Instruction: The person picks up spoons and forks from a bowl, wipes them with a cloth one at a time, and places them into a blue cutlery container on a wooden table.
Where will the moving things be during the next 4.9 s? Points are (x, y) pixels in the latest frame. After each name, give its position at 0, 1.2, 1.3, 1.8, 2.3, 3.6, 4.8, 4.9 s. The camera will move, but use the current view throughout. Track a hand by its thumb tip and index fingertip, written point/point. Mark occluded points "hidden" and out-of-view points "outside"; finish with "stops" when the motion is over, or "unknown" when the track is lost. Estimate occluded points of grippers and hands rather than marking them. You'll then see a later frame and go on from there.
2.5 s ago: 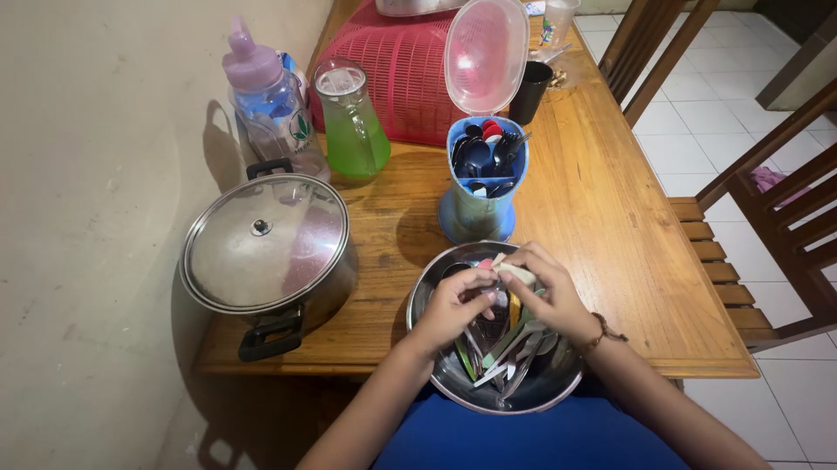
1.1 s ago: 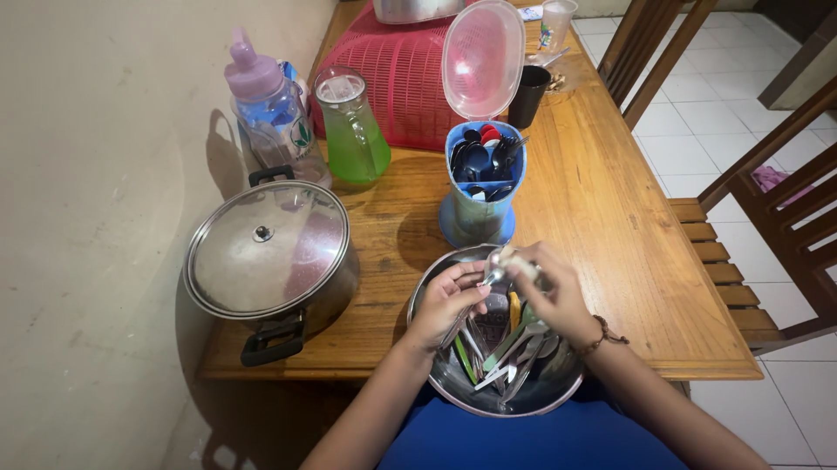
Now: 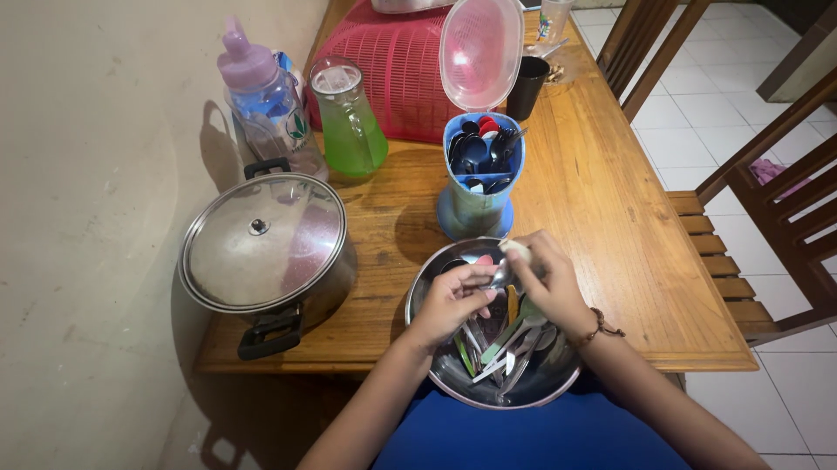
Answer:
metal spoon: (487, 286) (484, 247) (469, 252) (463, 249) (485, 243) (487, 255) stops
small cream cloth: (515, 249) (516, 259) (509, 266) (501, 288) (546, 235) (521, 227) (497, 251) (525, 233)
left hand: (496, 294)/(499, 268) (496, 283)/(487, 264) (495, 278)/(483, 264) (486, 268)/(478, 276) (464, 264)/(461, 236) (461, 262)/(461, 230) (456, 263)/(451, 226) (454, 262)/(443, 222)
right hand: (512, 256)/(506, 252) (506, 263)/(494, 260) (503, 270)/(490, 266) (497, 270)/(503, 286) (547, 233)/(545, 228) (527, 243)/(519, 237) (502, 265)/(494, 257) (528, 244)/(525, 238)

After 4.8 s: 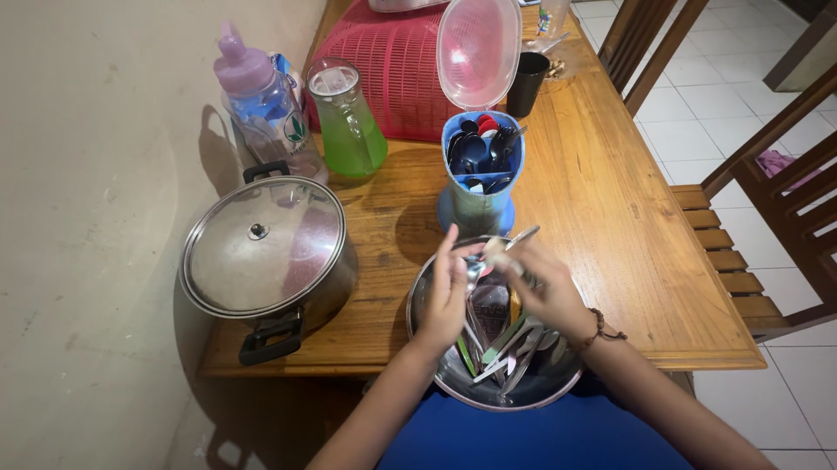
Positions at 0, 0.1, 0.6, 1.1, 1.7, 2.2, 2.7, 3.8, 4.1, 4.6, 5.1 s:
metal spoon: (494, 256) (490, 258) (488, 260) (491, 258) (490, 264) (494, 262) (479, 253) (480, 252) (488, 253) (473, 265) (480, 263)
small cream cloth: (497, 252) (525, 234) (507, 251) (506, 250) (498, 257) (530, 232) (503, 237) (499, 236) (499, 239) (505, 250) (520, 259)
left hand: (455, 265)/(450, 228) (453, 264)/(442, 224) (450, 266)/(438, 224) (459, 268)/(445, 227) (453, 265)/(438, 225) (458, 272)/(447, 230) (435, 257)/(428, 227) (436, 258)/(427, 230) (458, 269)/(450, 229) (425, 258)/(428, 246) (475, 263)/(479, 258)
right hand: (502, 266)/(494, 259) (528, 245)/(526, 239) (501, 259)/(497, 253) (506, 262)/(501, 255) (494, 271)/(486, 261) (530, 241)/(528, 237) (516, 259)/(492, 245) (510, 258)/(486, 243) (506, 262)/(478, 252) (510, 260)/(494, 249) (512, 259)/(501, 248)

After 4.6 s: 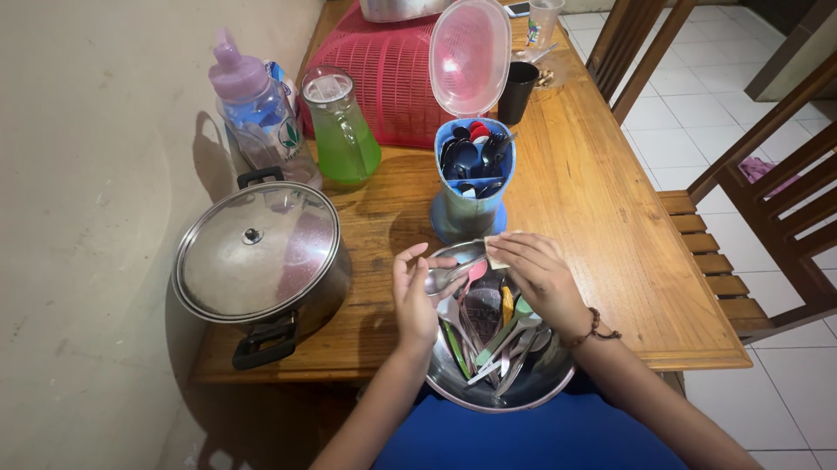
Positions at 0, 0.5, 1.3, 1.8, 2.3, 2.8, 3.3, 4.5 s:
small cream cloth: (497, 252) (512, 261) (488, 238) (489, 250) (505, 231) (470, 257) (492, 238) (479, 248)
left hand: (418, 260)/(422, 248) (468, 265)/(472, 260) (469, 265)/(472, 250) (466, 268)/(475, 250) (446, 257)/(458, 241) (449, 261)/(451, 244) (451, 261)/(457, 243) (453, 258)/(457, 240)
right hand: (502, 261)/(487, 251) (504, 261)/(493, 250) (502, 258)/(484, 241) (501, 267)/(482, 254) (516, 254)/(501, 237) (482, 275)/(463, 264) (504, 257)/(487, 243) (490, 267)/(476, 261)

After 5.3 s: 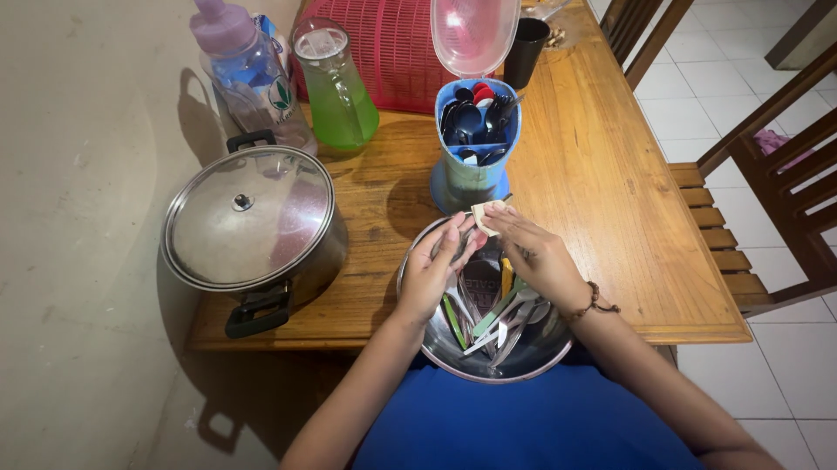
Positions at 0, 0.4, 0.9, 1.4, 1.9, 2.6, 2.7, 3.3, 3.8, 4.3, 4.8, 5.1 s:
metal spoon: (471, 235) (470, 232) (467, 232) (468, 234) (478, 231) (496, 209) (497, 207) (542, 222) (538, 209) (535, 199) (457, 236) (476, 277)
small cream cloth: (488, 215) (487, 215) (488, 212) (477, 227) (499, 205) (503, 214) (518, 208) (567, 193) (541, 208) (551, 182) (500, 245) (499, 244)
left hand: (458, 229)/(463, 210) (458, 230)/(463, 210) (453, 226)/(460, 206) (453, 228)/(458, 209) (456, 230)/(463, 210) (451, 227)/(456, 211) (445, 228)/(448, 212) (486, 268)/(497, 251) (491, 242)/(501, 222) (499, 252)/(502, 223) (479, 210)/(503, 225) (474, 219)/(496, 232)
right hand: (501, 235)/(484, 223) (500, 237)/(487, 235) (503, 232)/(483, 220) (493, 245)/(469, 235) (513, 223)/(498, 205) (506, 222)/(504, 211) (528, 208)/(525, 200) (560, 179)/(554, 200) (550, 243)/(540, 199) (550, 220)/(548, 182) (480, 253)/(492, 236) (479, 274)/(495, 245)

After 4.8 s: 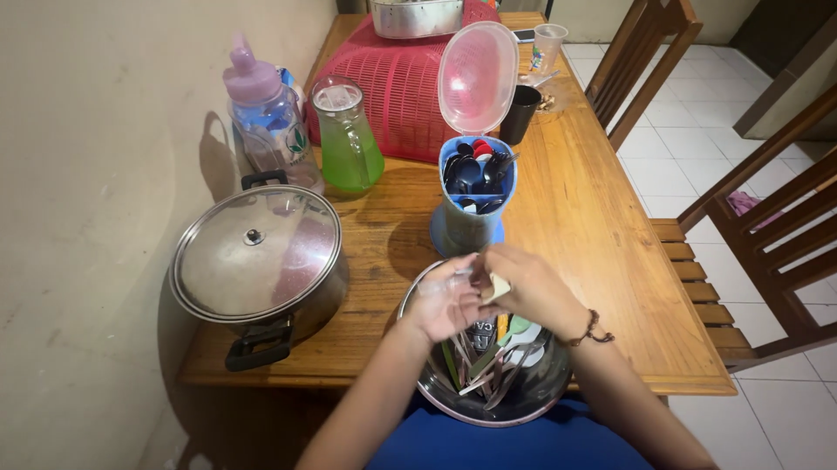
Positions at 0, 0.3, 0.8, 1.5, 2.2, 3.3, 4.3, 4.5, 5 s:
metal spoon: (455, 279) (471, 319) (466, 309) (461, 318) (457, 316) (461, 308) (463, 303) (461, 304) (454, 306)
small cream cloth: (496, 289) (494, 288) (498, 261) (477, 266) (478, 267) (487, 262) (484, 266) (481, 271) (474, 275)
left hand: (476, 256)/(498, 270) (470, 263)/(491, 276) (483, 296)/(489, 281) (481, 297)/(482, 276) (478, 297)/(470, 273) (474, 290)/(472, 272) (482, 299)/(481, 270) (480, 302)/(478, 276) (472, 300)/(470, 274)
right hand: (476, 296)/(488, 280) (475, 317)/(491, 289) (509, 254)/(504, 252) (481, 280)/(472, 273) (483, 281)/(475, 274) (493, 280)/(483, 271) (489, 280)/(480, 271) (488, 281)/(479, 278) (488, 288)/(482, 284)

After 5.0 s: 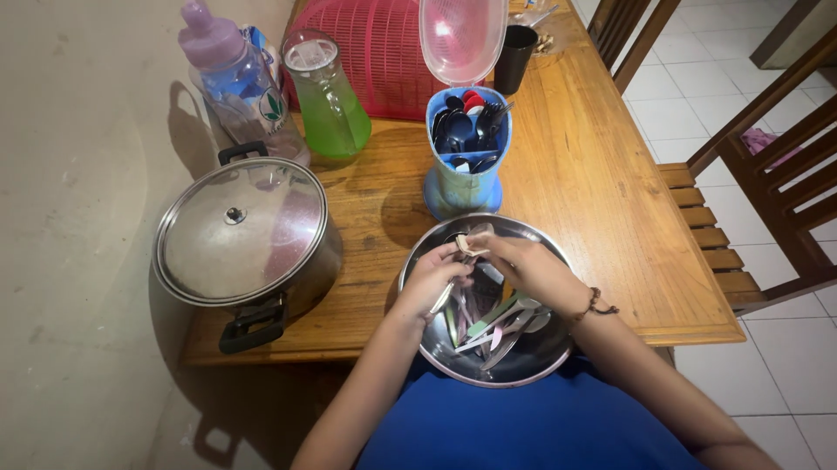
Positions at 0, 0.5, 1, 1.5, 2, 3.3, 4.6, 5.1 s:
small cream cloth: (469, 245) (473, 243) (481, 240) (474, 249) (472, 253) (477, 243) (467, 263) (477, 245)
left hand: (470, 271)/(467, 243) (468, 294)/(464, 247) (464, 293)/(459, 249) (460, 298)/(455, 255) (461, 296)/(456, 254) (461, 287)/(464, 257) (458, 296)/(462, 264) (459, 301)/(461, 253)
right hand: (485, 258)/(478, 254) (492, 251)/(465, 248) (498, 252)/(473, 246) (490, 262)/(463, 257) (486, 267)/(460, 263) (482, 257)/(472, 249) (472, 277)/(457, 267) (485, 259)/(474, 251)

